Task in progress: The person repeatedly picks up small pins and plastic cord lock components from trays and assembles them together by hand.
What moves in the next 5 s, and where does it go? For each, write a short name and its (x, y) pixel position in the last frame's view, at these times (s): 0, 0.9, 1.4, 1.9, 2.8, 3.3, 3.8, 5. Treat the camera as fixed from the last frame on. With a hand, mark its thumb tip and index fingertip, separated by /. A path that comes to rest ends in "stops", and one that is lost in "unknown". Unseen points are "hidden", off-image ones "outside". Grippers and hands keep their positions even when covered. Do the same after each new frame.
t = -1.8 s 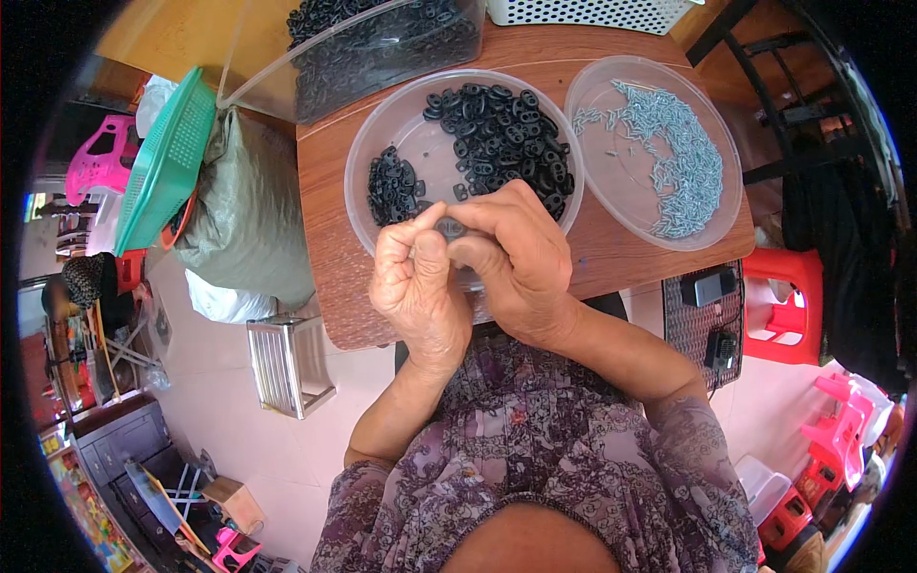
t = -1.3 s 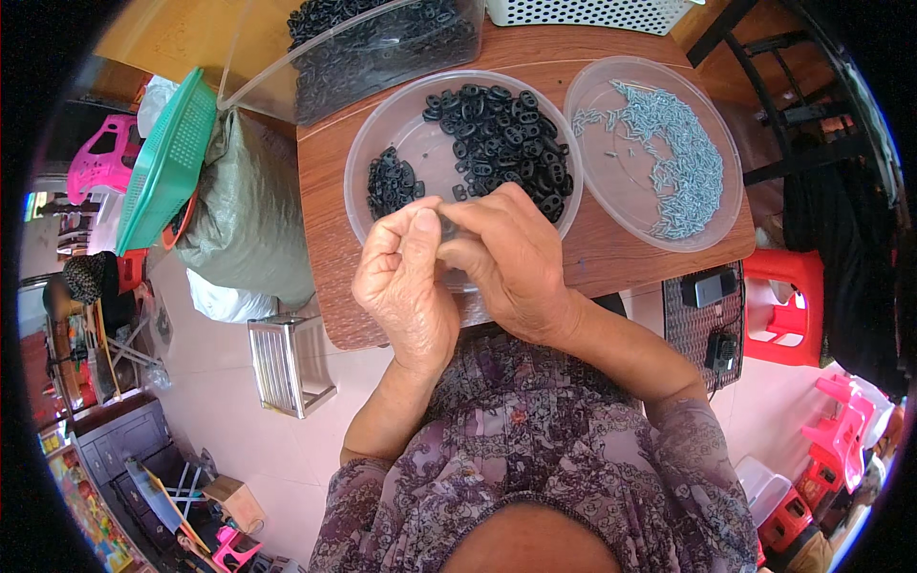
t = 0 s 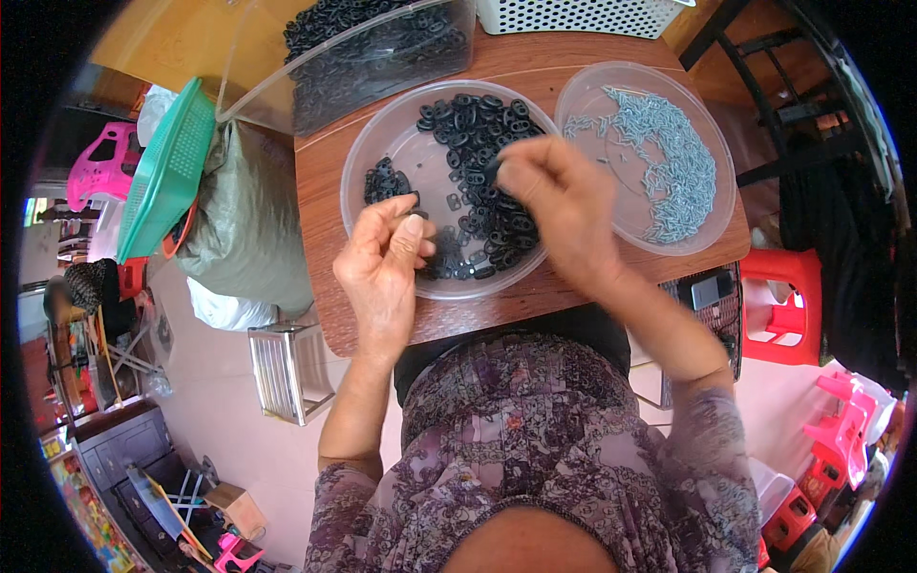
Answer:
small black cord lock plunger: hidden hidden (456, 221) (462, 234) (477, 256) (478, 260) stops
left hand: (415, 218)/(414, 203) (444, 222)/(447, 198) (448, 230)/(451, 212) (461, 244)/(457, 227) (470, 257)/(470, 245) (471, 261)/(471, 249) stops
right hand: (511, 168)/(507, 165) (632, 143)/(629, 134) (607, 158)/(610, 159) (628, 154)/(631, 156) (623, 157)/(625, 149) (626, 181)/(629, 177) (611, 183)/(616, 180) (599, 194)/(590, 183)

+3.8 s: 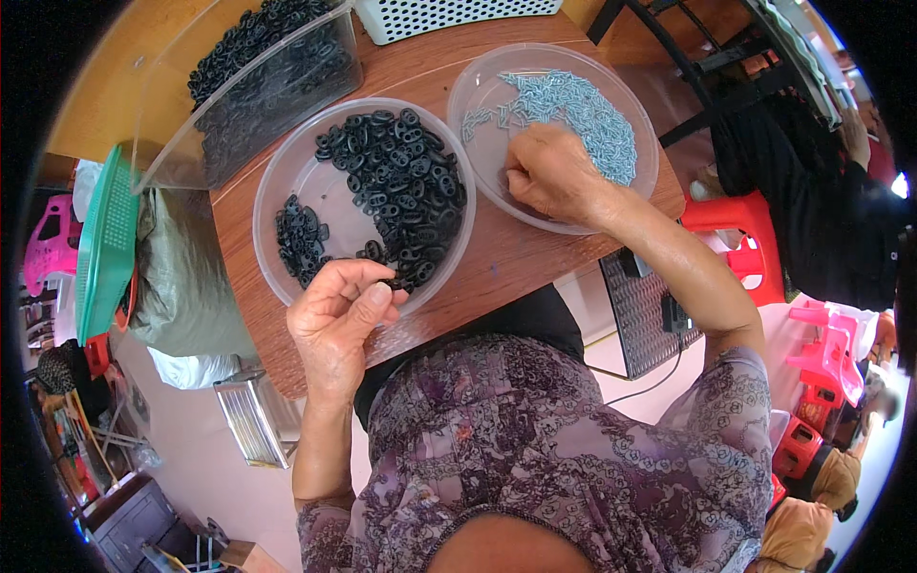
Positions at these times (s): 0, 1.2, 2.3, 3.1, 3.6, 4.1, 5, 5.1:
small black cord lock plunger: (391, 284) (392, 283) (401, 278) (396, 279) (396, 279) (393, 279) (375, 261) (374, 262)
left hand: (384, 284)/(383, 272) (385, 284)/(384, 272) (391, 278)/(390, 266) (388, 278)/(385, 267) (387, 279)/(383, 266) (383, 280)/(379, 268) (365, 262)/(364, 250) (361, 266)/(359, 252)
right hand: (519, 171)/(524, 167) (508, 185)/(495, 176) (517, 156)/(523, 154) (503, 180)/(497, 178) (495, 180)/(496, 174) (493, 165)/(495, 158) (438, 208)/(435, 194) (403, 233)/(399, 219)

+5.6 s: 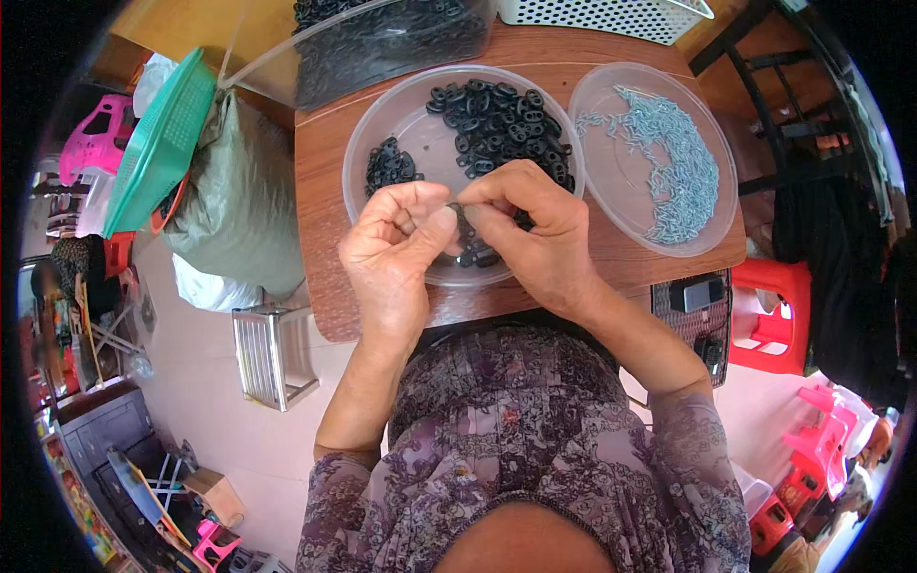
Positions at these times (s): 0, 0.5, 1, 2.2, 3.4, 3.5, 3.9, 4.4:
small black cord lock plunger: (453, 208) (448, 213) (447, 217) (455, 224) hidden hidden (403, 207) (391, 210)
small silver metal pin: (458, 203) (457, 210) (454, 212) (454, 221) hidden hidden (414, 203) (402, 207)
left hand: (447, 210)/(441, 191) (441, 215)/(442, 202) (436, 216)/(441, 214) (445, 221)/(446, 217) (426, 204)/(433, 205) (424, 204)/(432, 200) (401, 204)/(408, 191) (386, 210)/(390, 196)
right hand: (478, 209)/(480, 203) (469, 220)/(468, 197) (465, 222)/(464, 200) (459, 223)/(450, 205) (445, 218)/(460, 217) (451, 215)/(461, 216) (516, 188)/(517, 179) (483, 200)/(475, 199)

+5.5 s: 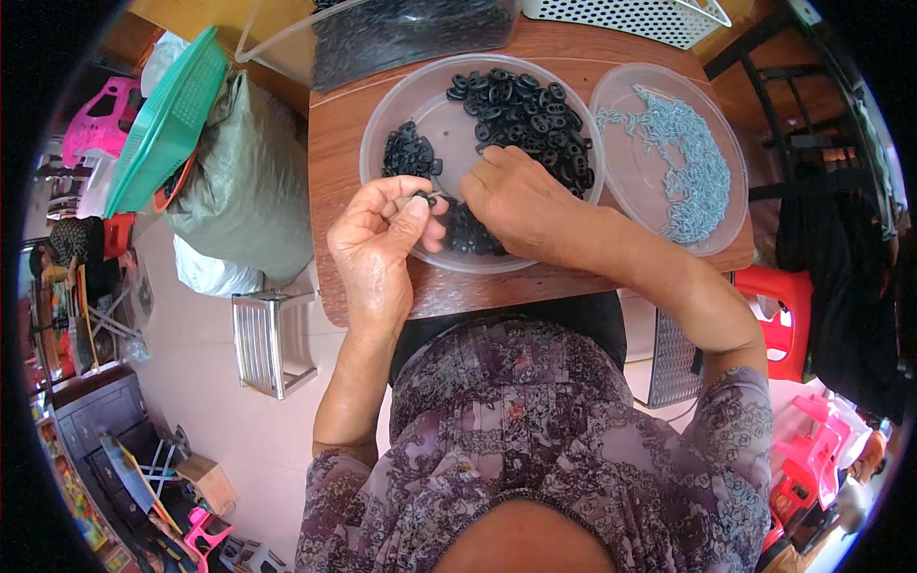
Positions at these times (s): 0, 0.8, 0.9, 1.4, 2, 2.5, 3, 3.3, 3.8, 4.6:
small black cord lock plunger: (424, 198) (434, 169) (433, 169) (430, 173) (435, 183) (437, 185) (479, 207) stops
small silver metal pin: (436, 193) (437, 160) (436, 161) (430, 164) (435, 174) (433, 175) (475, 200) stops
black oval cord lock housing: hidden (452, 184) (453, 184) (446, 196) (458, 182) (478, 205) (481, 183) (477, 184) (479, 183) (483, 178)
left hand: (422, 197)/(423, 184) (433, 175)/(426, 163) (434, 175)/(426, 163) (428, 179)/(420, 168) (428, 184)/(429, 176) (429, 187)/(434, 182) (467, 203)/(471, 206) (464, 206)/(468, 213) (459, 211)/(464, 216) (461, 207)/(467, 207)
right hand: (487, 209)/(486, 200) (462, 199)/(464, 179) (462, 202)/(464, 179) (456, 219)/(459, 191) (468, 199)/(465, 176) (486, 213)/(489, 195) (496, 175)/(488, 173) (490, 181)/(483, 174) (492, 178)/(486, 171) (494, 172)/(488, 165)

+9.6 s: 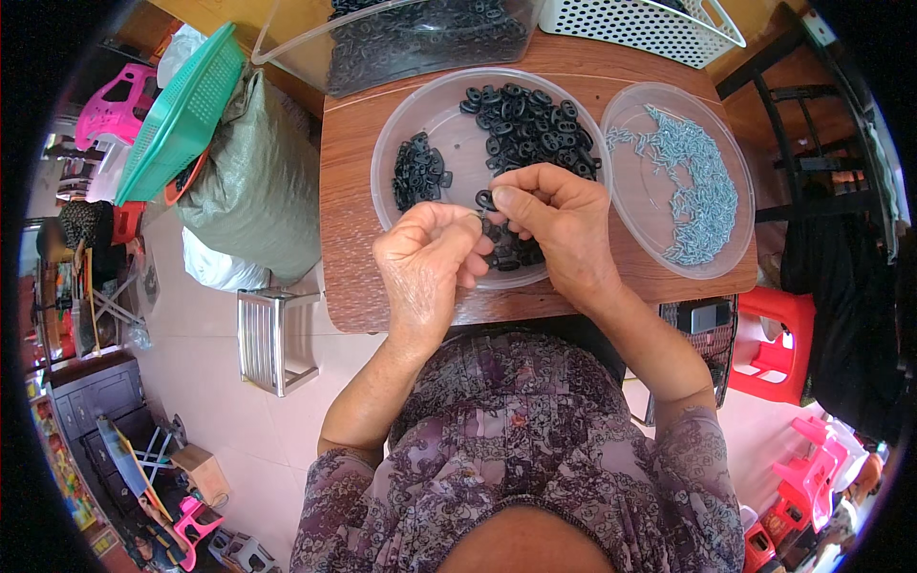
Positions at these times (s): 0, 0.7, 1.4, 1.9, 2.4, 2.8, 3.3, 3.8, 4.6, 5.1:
small black cord lock plunger: (482, 217) (485, 218) (483, 215) (485, 211) (485, 211) (488, 215) (487, 226) (486, 233) (501, 236) (633, 26)
black oval cord lock housing: (487, 201) (487, 205) (488, 212) (489, 211) (488, 211) (491, 214) (489, 224) (487, 231) (503, 236) (633, 26)
right hand: (501, 193)/(494, 189) (503, 209)/(502, 198) (507, 220)/(501, 203) (504, 242)/(501, 204) (499, 239)/(500, 203) (504, 236)/(511, 204) (499, 244)/(508, 210) (491, 254)/(508, 217) (513, 252)/(519, 230) (646, 30)/(643, 24)

